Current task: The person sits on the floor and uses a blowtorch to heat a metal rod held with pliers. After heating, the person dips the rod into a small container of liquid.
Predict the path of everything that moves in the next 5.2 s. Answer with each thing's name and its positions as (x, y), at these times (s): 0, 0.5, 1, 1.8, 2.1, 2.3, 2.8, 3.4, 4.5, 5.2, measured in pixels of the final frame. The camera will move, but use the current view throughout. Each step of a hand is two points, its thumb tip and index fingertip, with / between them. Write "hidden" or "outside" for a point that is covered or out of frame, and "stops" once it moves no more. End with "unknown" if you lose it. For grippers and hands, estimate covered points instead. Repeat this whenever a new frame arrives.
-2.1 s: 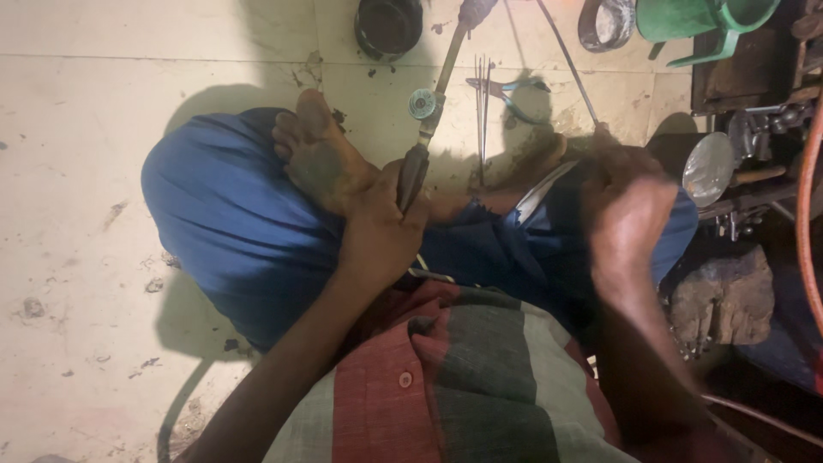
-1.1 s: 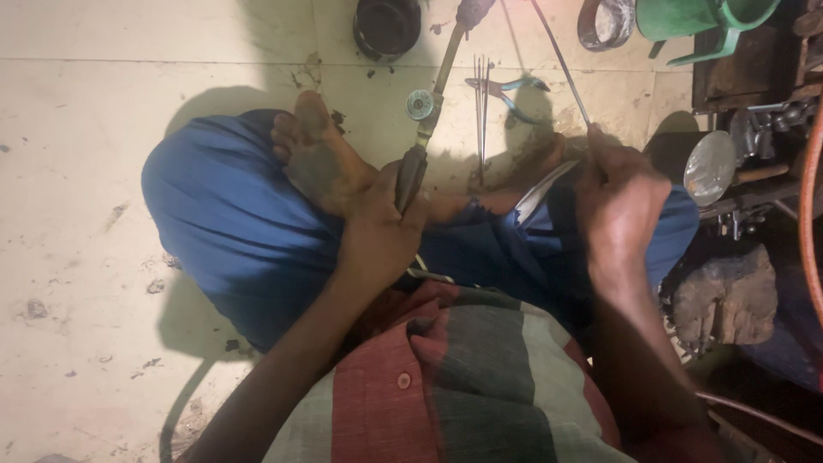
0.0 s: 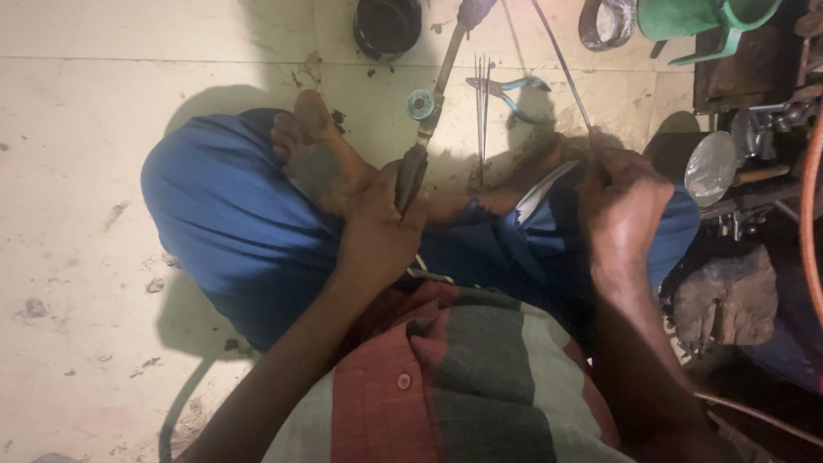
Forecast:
brass blowtorch with brown handle: (431, 109) (430, 108) (430, 109) (420, 100) (424, 101) (427, 101) (428, 100) (427, 98) (431, 102) (415, 97)
long thin metal rod: (567, 71) (570, 68) (574, 70) (586, 73) (584, 64) (579, 59) (572, 62) (569, 59) (586, 73) (593, 71)
right hand: (603, 145)/(589, 159) (611, 149)/(598, 132) (612, 149)/(599, 132) (624, 160)/(609, 182) (630, 149)/(618, 140) (619, 142)/(612, 124) (605, 150)/(597, 143) (608, 153)/(598, 127) (613, 157)/(605, 165) (623, 153)/(608, 165)

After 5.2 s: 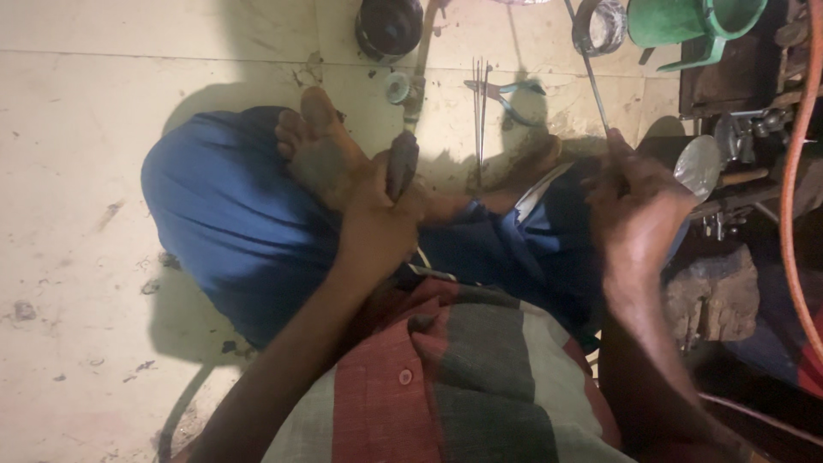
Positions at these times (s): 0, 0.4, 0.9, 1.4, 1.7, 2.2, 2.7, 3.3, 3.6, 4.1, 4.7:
brass blowtorch with brown handle: (414, 95) (417, 94) (425, 97) (424, 94) (442, 103) (441, 105) (422, 100) (431, 111) (425, 109) stops
long thin metal rod: (590, 71) (573, 71) (558, 62) (621, 72) (636, 76) (643, 74) (645, 83) (660, 78) (638, 75) (635, 73) (642, 72)
left hand: (416, 188)/(413, 164) (419, 184)/(420, 179) (422, 183)/(420, 175) (419, 182)/(414, 158) (442, 198)/(417, 186) (423, 190)/(417, 153) (410, 179)/(404, 147) (410, 184)/(410, 146) (404, 184)/(404, 146) stops
right hand: (619, 152)/(604, 164) (608, 155)/(591, 164) (599, 146)/(583, 159) (643, 156)/(644, 133) (665, 161)/(663, 142) (669, 146)/(675, 126) (663, 123)/(709, 142) (670, 109)/(671, 101) (665, 115)/(660, 105) (659, 105)/(659, 101) (664, 97)/(685, 93)

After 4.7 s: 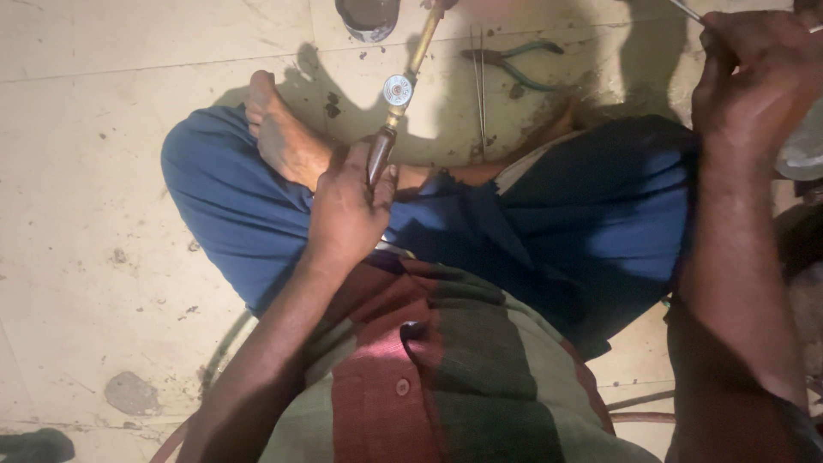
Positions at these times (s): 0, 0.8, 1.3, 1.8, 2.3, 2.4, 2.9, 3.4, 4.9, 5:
long thin metal rod: (687, 9) (677, 4) (669, 3) (679, 6) (686, 5) stops
right hand: (728, 37)/(742, 29) (722, 36)/(712, 26) (712, 22)/(718, 10) (720, 29)/(716, 20) (717, 35)/(712, 28) (717, 33)/(711, 26) (715, 33)/(706, 23) stops

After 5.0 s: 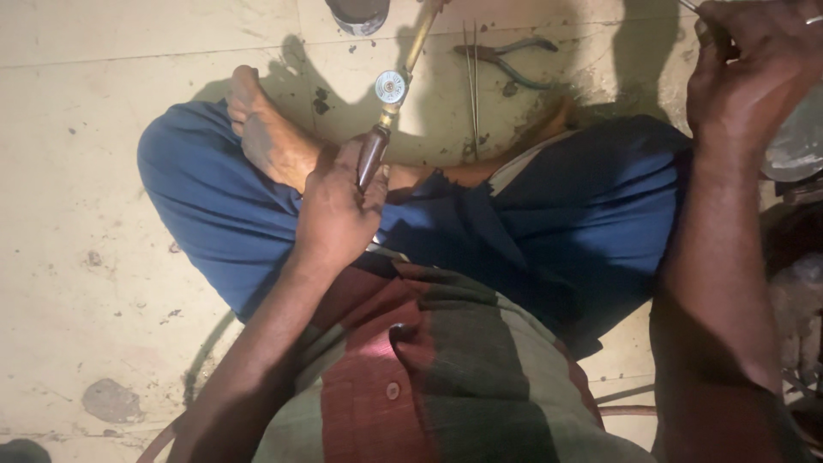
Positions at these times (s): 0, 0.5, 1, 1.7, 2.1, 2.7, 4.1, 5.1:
long thin metal rod: (688, 5) (695, 6) (703, 6) (707, 6) (706, 2) (713, 2) (718, 6) (729, 2)
right hand: (716, 40)/(712, 21) (724, 33)/(724, 24) (738, 31)/(743, 21) (739, 32)/(744, 23) (733, 35)/(730, 22) (735, 26)/(740, 19) (743, 41)/(744, 25) (748, 35)/(755, 22)

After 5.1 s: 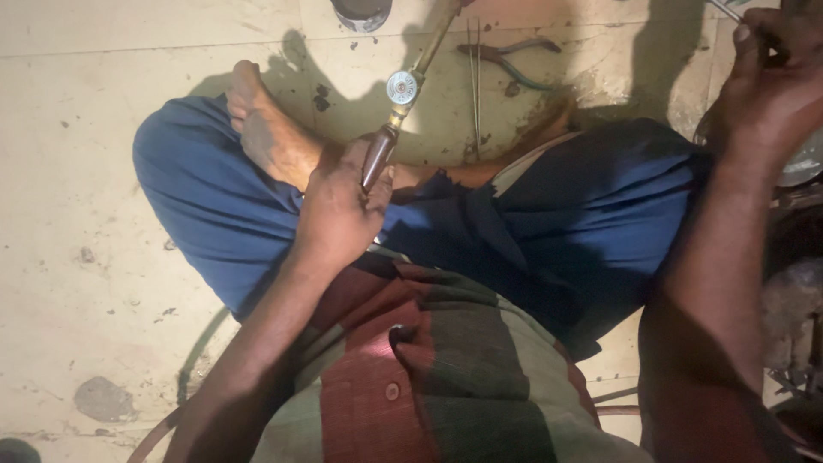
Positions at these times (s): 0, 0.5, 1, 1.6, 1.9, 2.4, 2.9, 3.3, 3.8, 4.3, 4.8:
right hand: (743, 42)/(750, 30) (745, 38)/(757, 29) (738, 30)/(736, 22) (744, 43)/(757, 27) (743, 32)/(750, 19) (747, 24)/(777, 18) (752, 36)/(763, 20) (753, 39)/(768, 15) (744, 30)/(753, 15) (744, 24)/(759, 13) (751, 36)/(763, 20)

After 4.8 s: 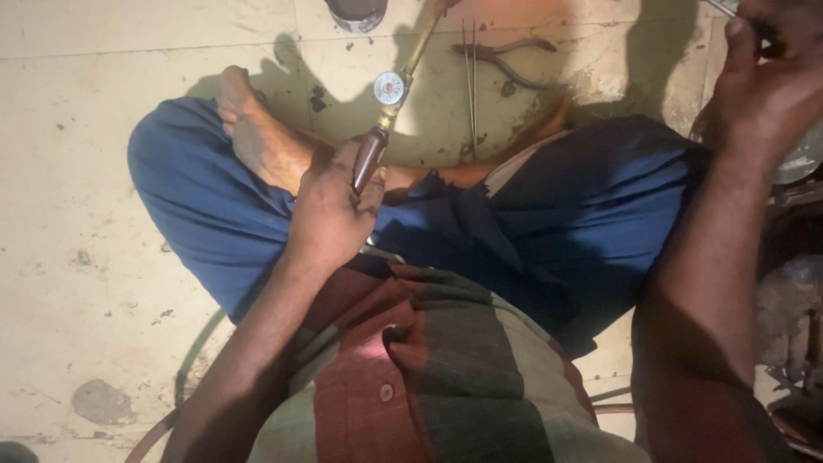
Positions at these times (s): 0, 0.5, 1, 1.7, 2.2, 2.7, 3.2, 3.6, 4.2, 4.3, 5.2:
brass blowtorch with brown handle: (395, 91) (391, 94) (372, 87) (257, 49) (335, 69) (365, 67) (377, 72) (380, 79) (384, 75) stops
long thin metal rod: (721, 8) (726, 7) (733, 35) (495, 78) (474, 71) (490, 62) (605, 31) (578, 27) (608, 11) (610, 14) (623, 2)
left hand: (378, 175)/(373, 134) (376, 175)/(370, 137) (366, 166)/(364, 134) (285, 155)/(254, 96) (335, 182)/(326, 147) (354, 172)/(346, 150) (355, 175)/(348, 156) (356, 180)/(354, 159) stops
right hand: (739, 34)/(751, 18) (740, 27)/(760, 10) (755, 83)/(777, 60) (570, 183)/(554, 156) (489, 195)/(484, 174) (502, 168)/(512, 140) (628, 180)/(630, 161) (624, 142)/(634, 137) (673, 113)/(682, 114) (675, 121)/(684, 127) (702, 107)/(704, 133)

